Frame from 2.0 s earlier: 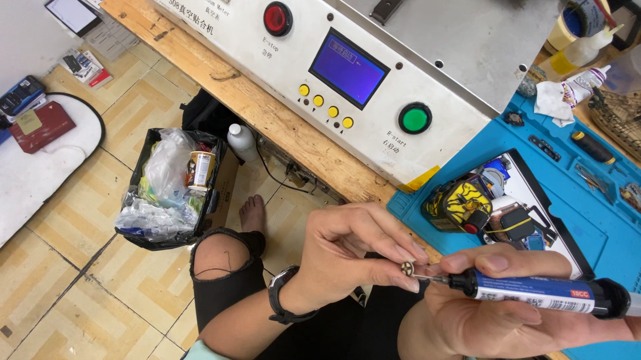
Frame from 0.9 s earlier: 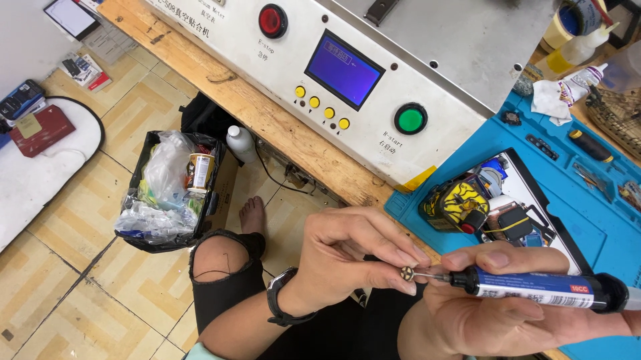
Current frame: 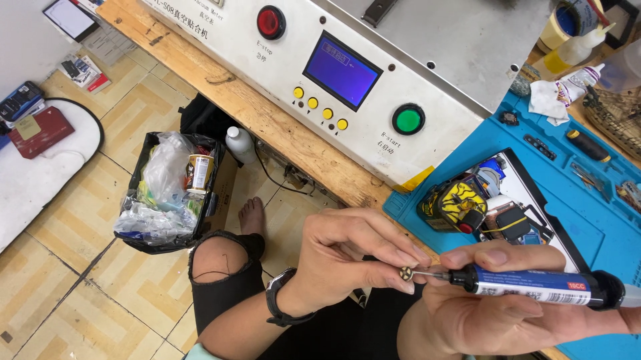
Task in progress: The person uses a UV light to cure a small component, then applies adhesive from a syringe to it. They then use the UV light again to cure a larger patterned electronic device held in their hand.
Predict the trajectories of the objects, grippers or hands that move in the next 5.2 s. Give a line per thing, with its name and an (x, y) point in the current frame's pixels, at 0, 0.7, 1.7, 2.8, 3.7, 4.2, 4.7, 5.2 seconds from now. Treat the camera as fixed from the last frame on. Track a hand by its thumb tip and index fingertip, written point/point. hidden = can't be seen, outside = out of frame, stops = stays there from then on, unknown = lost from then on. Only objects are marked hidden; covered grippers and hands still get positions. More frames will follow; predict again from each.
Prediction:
right hand: (501, 277)/outside (499, 276)/outside (499, 275)/(634, 328) (496, 270)/(618, 321) (498, 269)/(609, 317) (498, 269)/(604, 315) (498, 268)/(598, 312) (496, 268)/(591, 311)

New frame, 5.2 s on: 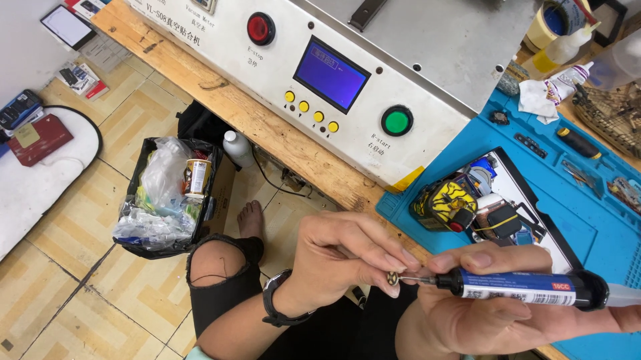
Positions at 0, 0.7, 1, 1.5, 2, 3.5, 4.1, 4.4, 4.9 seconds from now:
blue-labeled adhesive syringe: (523, 288) (521, 292) (532, 289) outside (624, 318) stops
small round metal component: (393, 278) (394, 281) (392, 273) (409, 259) (415, 284) (410, 220) (411, 218) (391, 214) (385, 213)
yellow and black patterned UV light: (444, 205) (444, 205) (444, 205) (444, 205) (445, 208) (452, 209) (456, 211) (444, 215) (441, 214)
left hand: (393, 283)/(394, 269) (396, 284)/(395, 270) (393, 279)/(390, 260) (416, 268)/(410, 254) (422, 294)/(419, 284) (415, 229)/(407, 215) (412, 225)/(407, 214) (398, 228)/(393, 217) (395, 224)/(387, 216)
right hand: (487, 267)/(578, 307) (487, 266)/(566, 304) (487, 265)/(564, 300) outside (448, 256)/(461, 207) (539, 246)/(527, 207) (545, 250)/(529, 209) (570, 256)/(530, 213) (565, 255)/(524, 213)

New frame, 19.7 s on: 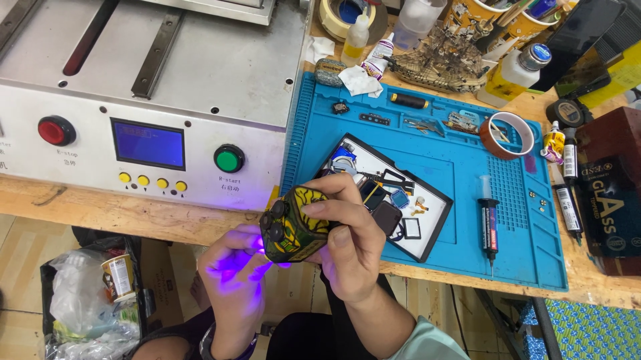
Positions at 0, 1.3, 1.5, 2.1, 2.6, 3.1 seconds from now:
small round metal component: (260, 244) (266, 244) (269, 244) (264, 249) (258, 267) (235, 283)
yellow and black patterned UV light: (293, 225) (288, 226) (290, 225) (297, 226) (311, 229) (302, 227)
left hand: (268, 248)/(263, 246) (274, 253)/(265, 242) (274, 252)/(267, 243) (270, 255)/(263, 245) (260, 271)/(261, 259) (233, 287)/(244, 279)
right hand: (342, 231)/(311, 212) (336, 234)/(321, 211) (337, 233)/(322, 210) (344, 230)/(329, 206) (319, 230)/(302, 207) (306, 245)/(300, 201)

